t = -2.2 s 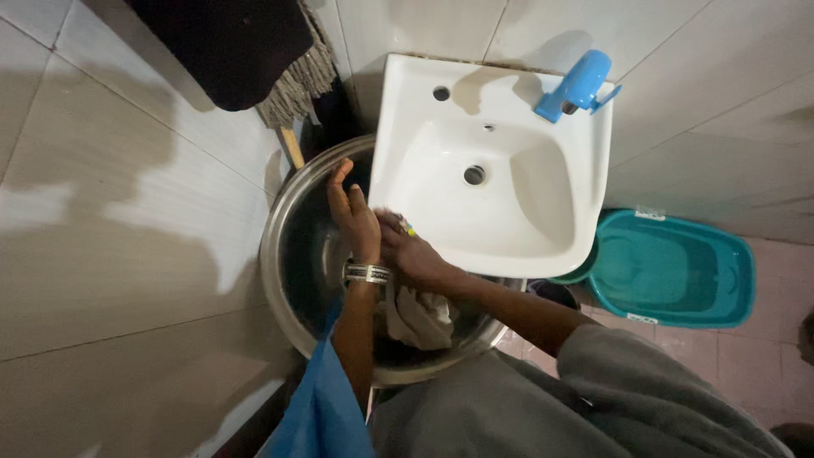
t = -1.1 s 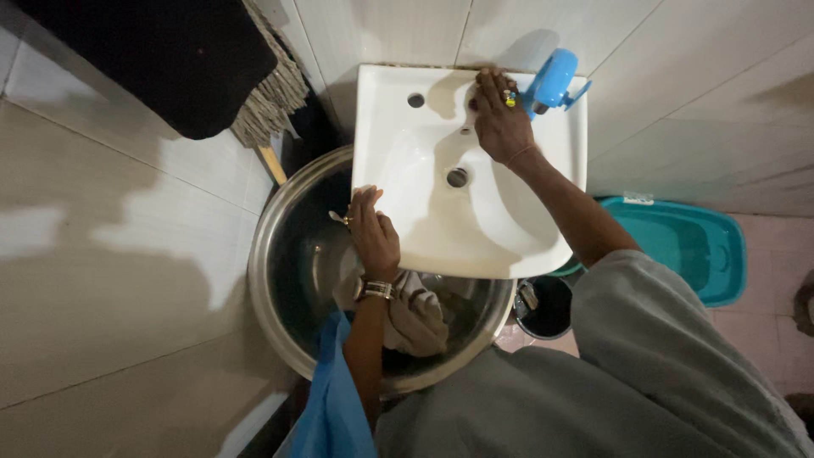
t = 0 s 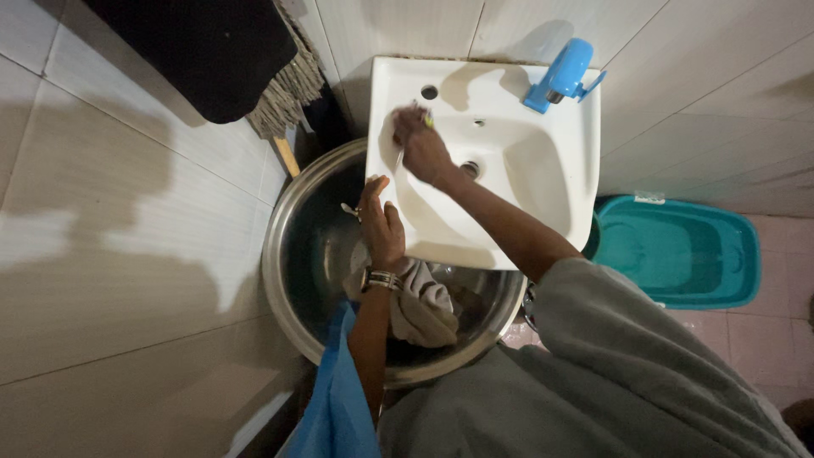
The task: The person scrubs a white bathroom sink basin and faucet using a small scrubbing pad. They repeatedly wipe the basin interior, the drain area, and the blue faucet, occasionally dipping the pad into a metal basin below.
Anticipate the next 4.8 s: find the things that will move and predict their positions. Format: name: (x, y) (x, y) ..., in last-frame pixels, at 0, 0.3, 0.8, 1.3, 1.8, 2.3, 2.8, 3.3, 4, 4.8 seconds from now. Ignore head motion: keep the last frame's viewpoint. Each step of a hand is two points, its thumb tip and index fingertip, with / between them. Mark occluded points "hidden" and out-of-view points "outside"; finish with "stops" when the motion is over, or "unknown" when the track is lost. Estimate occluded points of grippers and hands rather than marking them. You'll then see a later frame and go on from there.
dark maroon scrubbing pad: (407, 121) (399, 72) (388, 199) (492, 246) (502, 98) (409, 119) (430, 143) (459, 143) (440, 176) (441, 164)
left hand: (386, 204)/(382, 179) (387, 204)/(382, 178) (357, 194)/(350, 174) (402, 202)/(399, 179) (407, 205)/(407, 181) (402, 202)/(401, 176) (402, 201)/(402, 176) (399, 204)/(395, 179) stops
right hand: (406, 143)/(396, 122) (401, 89)/(404, 67) (385, 240)/(371, 214) (490, 258)/(486, 258) (498, 126)/(488, 106) (410, 142)/(398, 121) (439, 151)/(447, 132) (446, 136)/(471, 134) (449, 194)/(436, 170) (440, 173)/(436, 160)

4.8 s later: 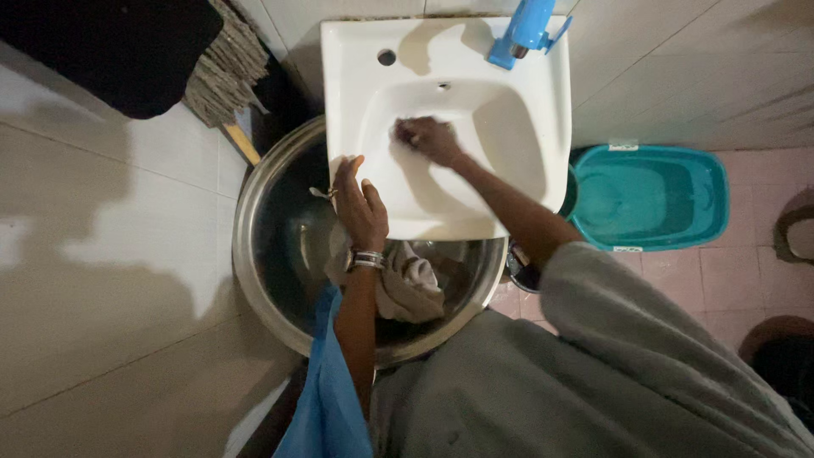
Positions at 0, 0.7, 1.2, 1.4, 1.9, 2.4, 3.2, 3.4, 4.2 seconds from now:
dark maroon scrubbing pad: (407, 131) (425, 158) (467, 123) (434, 171) (427, 194) (481, 222) (519, 75) (526, 111) (540, 65)
left hand: (364, 178)/(356, 156) (367, 176)/(358, 154) (378, 182)/(375, 160) (383, 187)/(381, 168) (394, 184)/(392, 170) stops
right hand: (407, 141)/(401, 127) (428, 184)/(407, 165) (466, 141)/(458, 129) (442, 185)/(433, 177) (421, 211)/(411, 192) (484, 244)/(466, 225) (513, 94)/(526, 57) (523, 133)/(525, 99) (548, 75)/(542, 61)

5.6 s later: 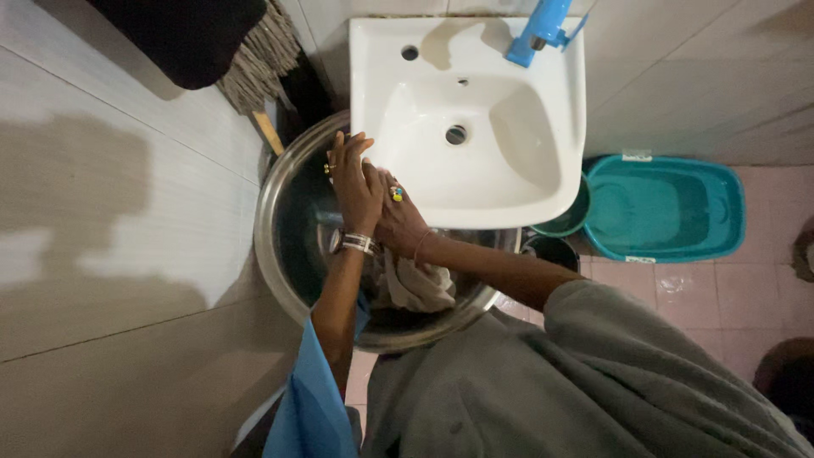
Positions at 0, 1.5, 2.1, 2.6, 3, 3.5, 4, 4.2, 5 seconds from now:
dark maroon scrubbing pad: (384, 182) (439, 35) (360, 26) (356, 135) (381, 176) (412, 40) (492, 45) (505, 66) (548, 67)
left hand: (364, 160)/(369, 140) (373, 166)/(373, 141) (369, 163)/(371, 139) (336, 152)/(315, 134) (361, 141)/(356, 123) (374, 138)/(360, 121) (377, 143)/(366, 126) (377, 142)/(366, 125) (382, 143)/(373, 124)
right hand: (369, 223)/(359, 186) (437, 57)/(433, 31) (336, 66)/(339, 26) (344, 183)/(337, 152) (386, 214)/(367, 196) (414, 72)/(393, 53) (479, 75)/(484, 50) (504, 99)/(495, 70) (523, 101)/(533, 65)

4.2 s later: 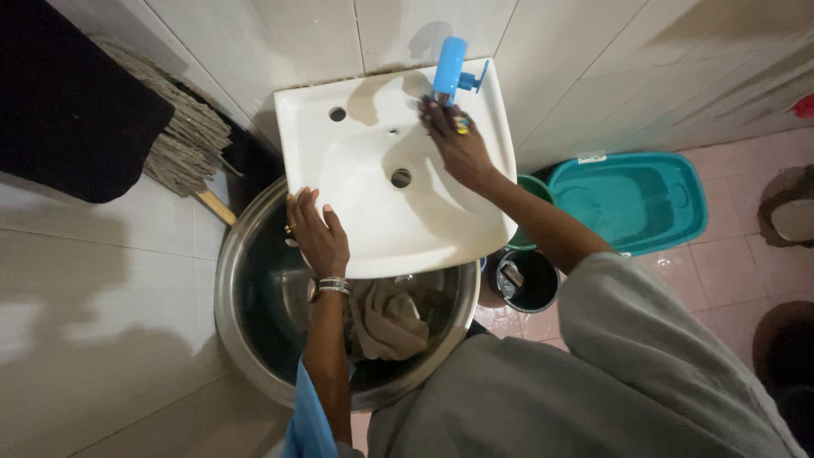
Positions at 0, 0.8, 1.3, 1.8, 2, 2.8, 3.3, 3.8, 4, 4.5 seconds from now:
dark maroon scrubbing pad: (436, 112) (476, 106) (498, 89) (519, 193) (519, 225) (336, 276) (415, 235) (326, 240) (323, 259) (308, 233)
left hand: (326, 206)/(313, 191) (331, 205)/(319, 189) (332, 204)/(320, 190) (332, 206)/(322, 192) (334, 205)/(325, 193) (322, 215)/(328, 202) (298, 224)/(302, 211) (283, 224)/(289, 202) (278, 226)/(289, 205) (269, 228)/(279, 210)
right hand: (442, 141)/(427, 117) (460, 139)/(463, 106) (486, 107)/(489, 82) (502, 186)/(512, 173) (506, 213)/(508, 205) (338, 245)/(317, 253) (400, 255)/(402, 238) (321, 281)/(311, 244) (364, 295)/(330, 287) (316, 272)/(296, 242)

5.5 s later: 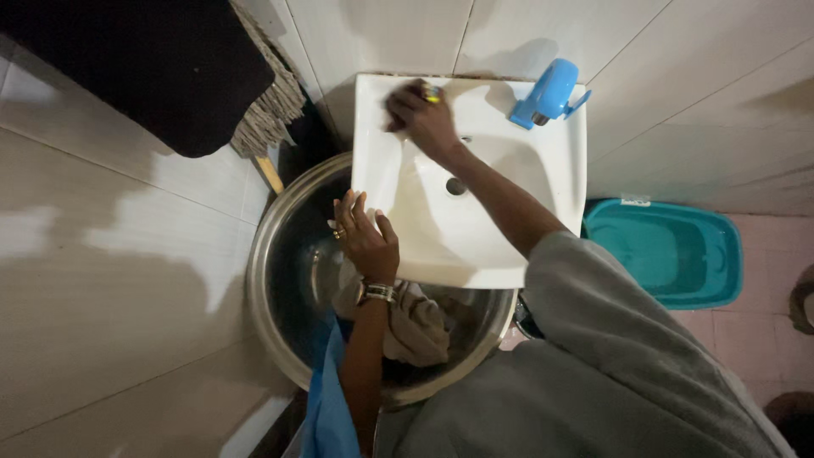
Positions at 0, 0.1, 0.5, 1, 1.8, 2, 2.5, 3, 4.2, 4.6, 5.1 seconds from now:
dark maroon scrubbing pad: (404, 104) (436, 111) (432, 102) (374, 166) (492, 113) (449, 130) (476, 146) (426, 117) (398, 232) (422, 161) (422, 237)
right hand: (391, 128)/(393, 107) (430, 124)/(424, 105) (411, 124)/(427, 89) (373, 197)/(356, 167) (488, 140)/(486, 105) (452, 158)/(436, 128) (479, 148)/(471, 132) (419, 141)/(409, 110) (383, 246)/(377, 231) (421, 164)/(432, 150) (423, 261)/(412, 252)

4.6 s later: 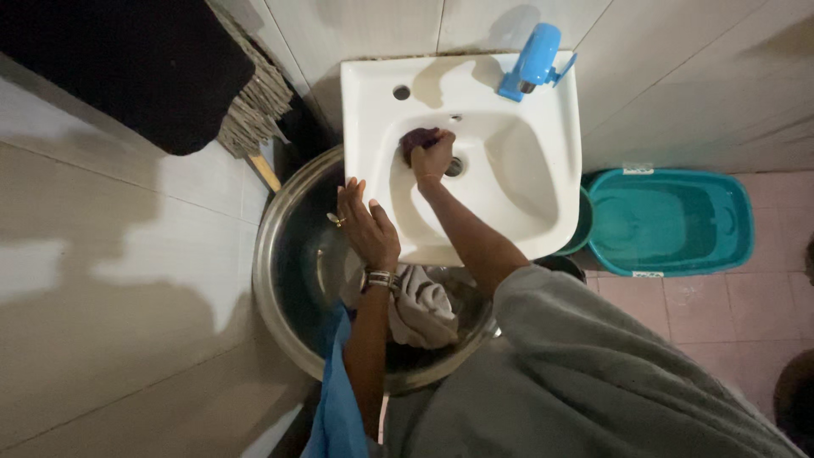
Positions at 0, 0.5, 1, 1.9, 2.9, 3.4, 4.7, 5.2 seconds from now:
dark maroon scrubbing pad: (417, 142) (422, 219) (407, 188) (409, 141) (448, 240) (549, 130) (563, 92) (562, 224)
left hand: (371, 199)/(360, 180) (375, 196)/(363, 180) (377, 195)/(368, 181) (374, 193)/(371, 182) (384, 197)/(376, 185) (387, 201)/(378, 187) stops
right hand: (416, 145)/(426, 130) (423, 243)/(412, 235) (392, 217)/(387, 201) (413, 154)/(402, 138) (438, 268)/(431, 245) (540, 153)/(550, 118) (549, 100)/(568, 82) (553, 225)/(570, 212)

